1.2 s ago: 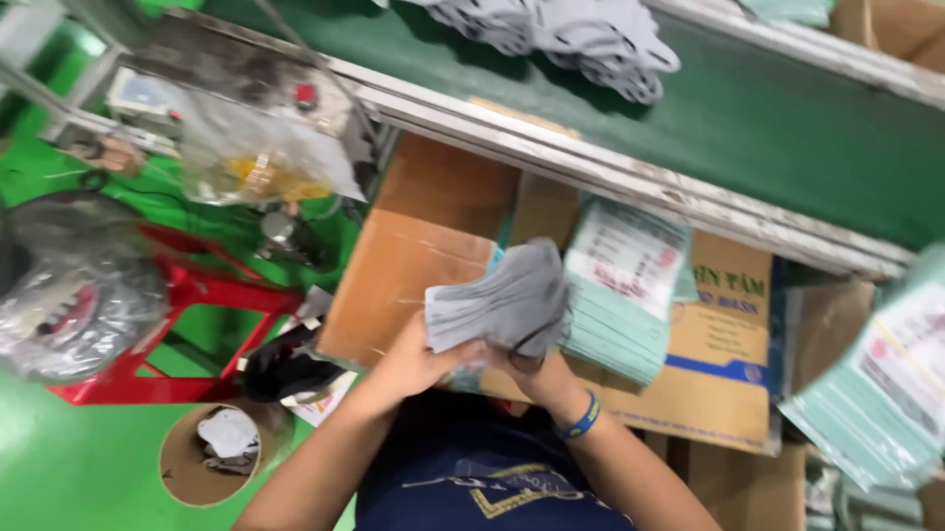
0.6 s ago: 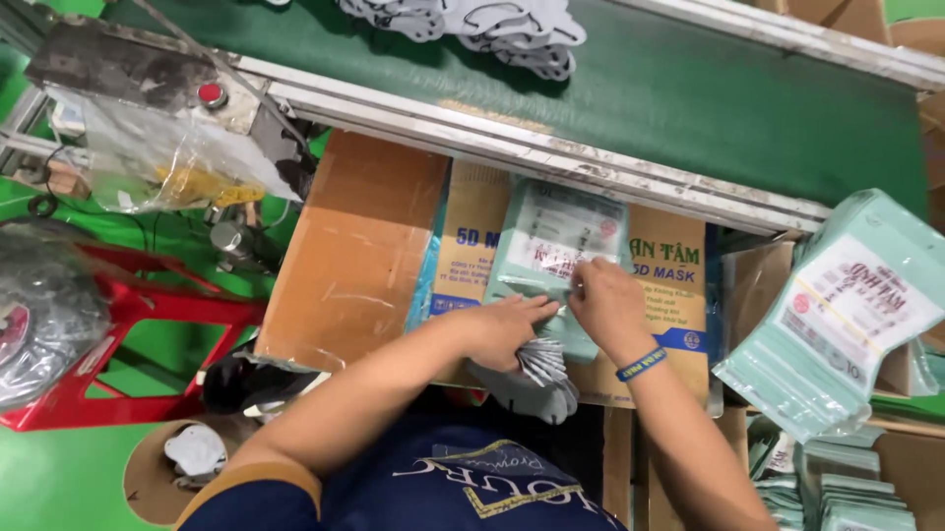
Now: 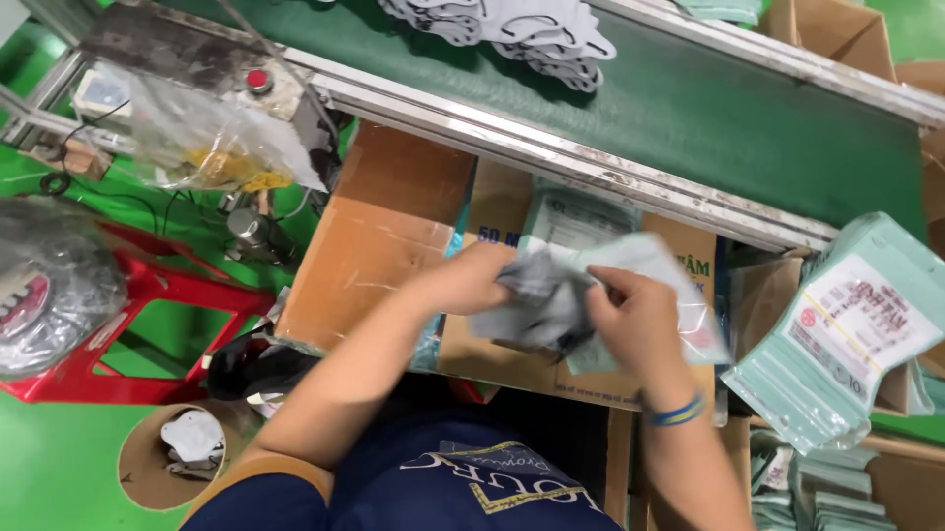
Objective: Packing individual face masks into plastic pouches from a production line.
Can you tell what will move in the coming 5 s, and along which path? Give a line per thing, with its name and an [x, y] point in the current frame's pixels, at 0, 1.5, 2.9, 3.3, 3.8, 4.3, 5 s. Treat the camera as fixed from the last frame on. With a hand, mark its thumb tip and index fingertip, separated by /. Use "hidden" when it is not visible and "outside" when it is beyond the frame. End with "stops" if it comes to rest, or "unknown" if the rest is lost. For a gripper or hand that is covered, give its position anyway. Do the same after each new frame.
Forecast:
stack of grey face masks: [534, 302] [569, 395] [791, 182] stops
mint green plastic pouch: [650, 302] [579, 374] [789, 178] stops
stack of grey face masks: [549, 41] [549, 41] [488, 269] [428, 282] [431, 316] [456, 298] [529, 393]
mint green plastic pouch: [579, 224] [579, 224] [579, 224] [579, 224] [579, 224] [579, 224] [569, 256]
left hand: [521, 296]/[535, 280] [554, 358]/[537, 346] [466, 291]/[480, 208] [427, 324]/[420, 242] [423, 320]/[422, 275] [426, 360]/[434, 293] [518, 387]/[538, 366]
right hand: [580, 300]/[572, 281] [614, 369]/[609, 354] [505, 284]/[517, 239] [445, 314]/[448, 266] [449, 326]/[446, 286] [457, 338]/[461, 306] [566, 307]/[565, 287]

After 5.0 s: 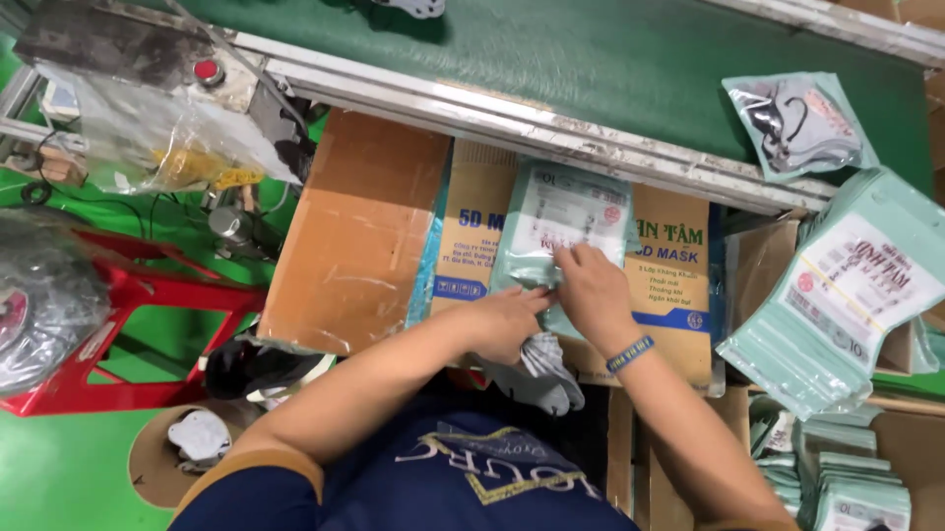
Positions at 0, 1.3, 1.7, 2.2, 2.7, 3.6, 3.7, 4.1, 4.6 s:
stack of grey face masks: [534, 372] [584, 400] [559, 387] [691, 280] [823, 140] stops
mint green plastic pouch: [569, 229] [574, 389] [560, 367] [702, 240] [802, 135] stops
stack of grey face masks: [411, 7] [411, 7] [411, 7] [411, 7] [530, 32] [471, 216] [432, 228] [409, 272] [467, 272]
left hand: [524, 366]/[543, 343] [554, 386]/[559, 369] [545, 345]/[538, 322] [662, 206]/[635, 201] [509, 63]/[530, 38] [464, 267]/[482, 212] [440, 279]/[449, 214] [406, 293]/[400, 239] [426, 321]/[408, 235]
right hand: [568, 282]/[567, 260] [561, 368]/[568, 322] [586, 353]/[581, 338] [801, 299]/[797, 279] [689, 273]/[689, 260] [495, 242]/[503, 186] [475, 280]/[479, 187] [428, 316]/[444, 225] [465, 302]/[453, 275]

